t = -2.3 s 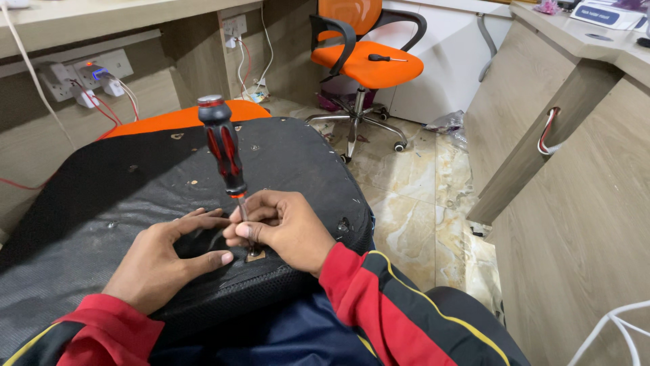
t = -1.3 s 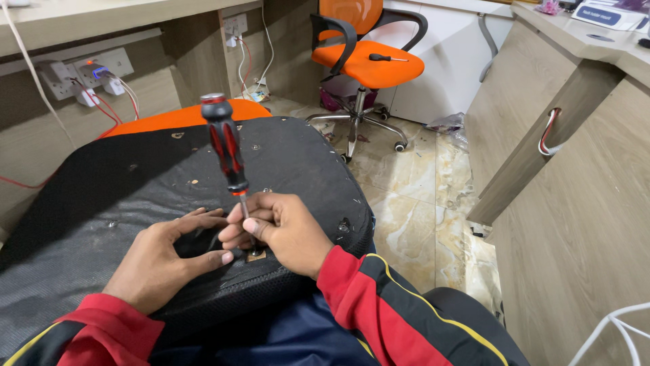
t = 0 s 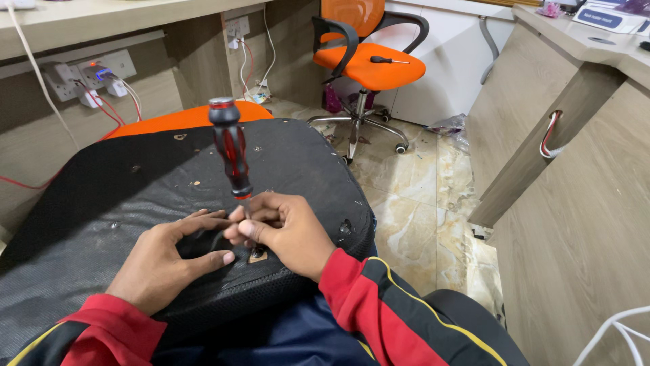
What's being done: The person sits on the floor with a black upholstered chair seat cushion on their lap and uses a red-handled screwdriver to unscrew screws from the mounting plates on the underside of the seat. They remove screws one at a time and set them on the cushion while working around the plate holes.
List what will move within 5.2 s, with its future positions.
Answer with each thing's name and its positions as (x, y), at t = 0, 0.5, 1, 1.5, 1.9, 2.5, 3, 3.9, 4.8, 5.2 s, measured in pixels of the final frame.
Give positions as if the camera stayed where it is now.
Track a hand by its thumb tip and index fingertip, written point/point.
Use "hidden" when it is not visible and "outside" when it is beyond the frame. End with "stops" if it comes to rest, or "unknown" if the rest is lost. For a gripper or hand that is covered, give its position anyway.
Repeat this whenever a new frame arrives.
red and black screwdriver: (237, 172) (241, 169) (253, 169) (259, 169) (262, 172) (248, 170) (248, 170) (246, 168) (240, 171) (243, 172)
left hand: (232, 257)/(226, 220) (231, 256)/(221, 221) (233, 259)/(224, 223) (233, 260)/(225, 224) (233, 259)/(226, 224) (232, 258)/(225, 223) (230, 259)/(223, 220) (246, 263)/(213, 187) (253, 257)/(241, 233) (257, 258)/(242, 234)

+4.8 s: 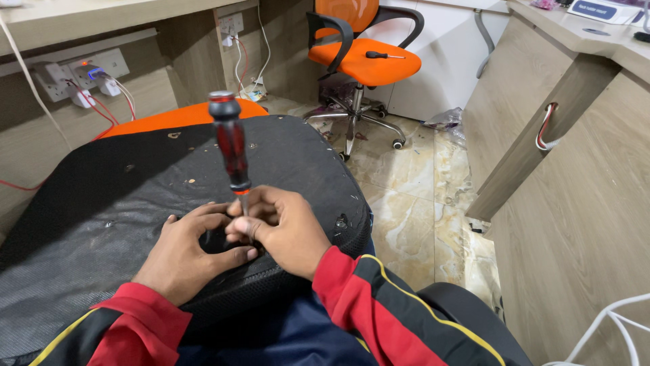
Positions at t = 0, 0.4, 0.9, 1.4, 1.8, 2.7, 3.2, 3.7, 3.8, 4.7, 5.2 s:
red and black screwdriver: (236, 167) (239, 168) (239, 168) (241, 165) (241, 164) (126, 189) (91, 202) (74, 209) (70, 208) (86, 203) (88, 202)
left hand: (251, 253)/(238, 230) (255, 254)/(240, 231) (253, 254)/(236, 224) (255, 255)/(240, 233) (241, 256)/(232, 227) (142, 292)/(127, 288) (138, 290)/(127, 271) (135, 296)/(124, 277) (137, 295)/(125, 282) (136, 295)/(126, 277) (138, 295)/(125, 283)
right hand: (242, 220)/(235, 213) (241, 222)/(234, 216) (243, 222)/(231, 217) (243, 221)/(236, 218) (243, 219)/(242, 215) (125, 249)/(122, 245) (108, 269)/(115, 259) (98, 268)/(104, 257) (92, 264)/(93, 252) (104, 257)/(97, 252) (100, 254)/(102, 249)

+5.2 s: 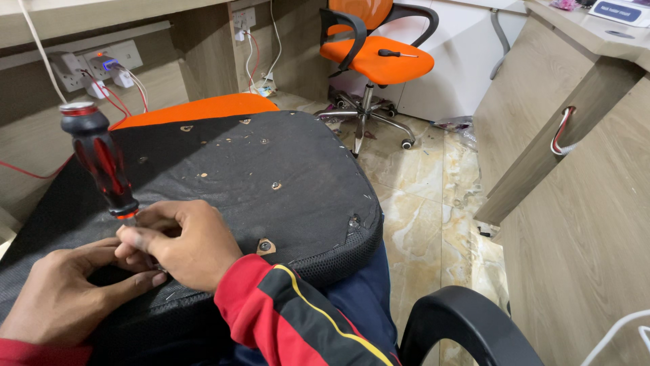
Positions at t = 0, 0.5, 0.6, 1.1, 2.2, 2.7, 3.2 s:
red and black screwdriver: (115, 188) (122, 185) (126, 185) (120, 187) (116, 187) (114, 189) (131, 185)
left hand: (157, 280)/(144, 268) (157, 279)/(144, 263) (157, 279)/(146, 264) (156, 281)/(146, 259) (159, 278)/(145, 258) (157, 277)/(146, 250) (156, 275)/(145, 245)

